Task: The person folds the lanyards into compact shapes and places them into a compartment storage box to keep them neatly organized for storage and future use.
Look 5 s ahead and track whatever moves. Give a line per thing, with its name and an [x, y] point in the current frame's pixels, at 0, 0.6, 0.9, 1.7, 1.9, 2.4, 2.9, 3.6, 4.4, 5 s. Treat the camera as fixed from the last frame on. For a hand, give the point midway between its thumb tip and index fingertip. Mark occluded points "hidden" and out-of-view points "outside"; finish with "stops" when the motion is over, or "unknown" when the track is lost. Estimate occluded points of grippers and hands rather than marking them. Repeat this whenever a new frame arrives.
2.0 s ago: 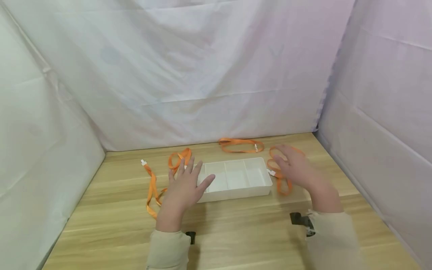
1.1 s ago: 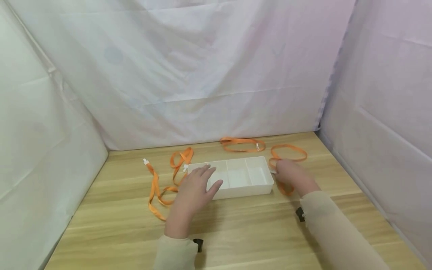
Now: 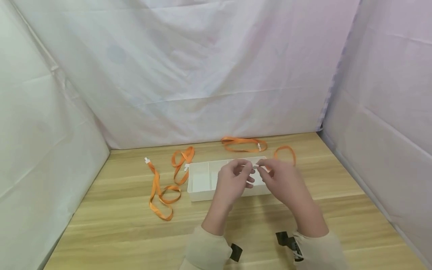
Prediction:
orange lanyard with white clip: [275, 159] [275, 160] [271, 161] [268, 163] [267, 162] [269, 162] [262, 164] [257, 172] [249, 184] [248, 171]
left hand: [253, 164] [255, 166] [254, 170] [264, 177] [266, 176] [257, 182] [252, 189] [258, 195] [253, 176] [252, 179]
right hand: [259, 169] [266, 175] [271, 165] [268, 157] [266, 157] [281, 151] [275, 151] [252, 152] [236, 163] [240, 149]

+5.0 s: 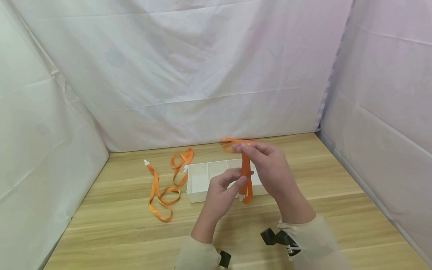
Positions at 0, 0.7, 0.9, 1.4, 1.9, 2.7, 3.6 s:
orange lanyard with white clip: [246, 170] [245, 164] [245, 162] [250, 159] [248, 157] [249, 151] [242, 148]
left hand: [250, 177] [249, 179] [245, 180] [248, 184] [246, 187] [252, 185] [241, 177]
right hand: [238, 149] [239, 138] [240, 134] [242, 126] [242, 124] [242, 119] [236, 120]

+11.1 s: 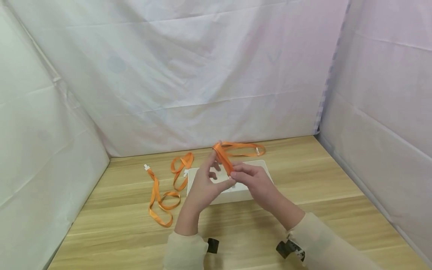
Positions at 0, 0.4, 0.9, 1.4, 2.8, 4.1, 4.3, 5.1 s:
orange lanyard with white clip: [224, 159] [220, 172] [214, 173] [216, 168] [222, 168] [223, 170] [222, 171] [223, 176]
left hand: [230, 161] [220, 157] [209, 157] [210, 155] [220, 160] [222, 161] [221, 161] [220, 165]
right hand: [229, 176] [220, 188] [217, 190] [222, 185] [224, 186] stops

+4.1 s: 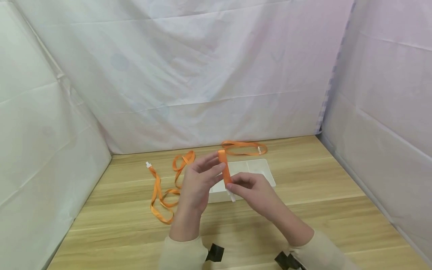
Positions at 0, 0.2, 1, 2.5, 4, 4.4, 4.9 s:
orange lanyard with white clip: [225, 169] [224, 170] [225, 174] [235, 169] [260, 165] [259, 173] [258, 177]
left hand: [224, 159] [223, 159] [222, 164] [235, 169] [206, 178] [203, 178] unknown
right hand: [227, 188] [228, 187] [228, 185] [235, 171] [263, 171] [262, 179] [263, 182]

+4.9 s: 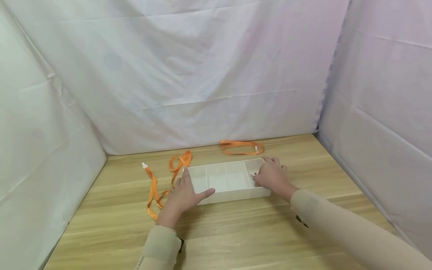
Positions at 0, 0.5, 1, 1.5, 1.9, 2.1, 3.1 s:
right hand: [261, 182] [260, 181] [258, 181] [256, 180] [256, 181] [255, 175] [251, 165]

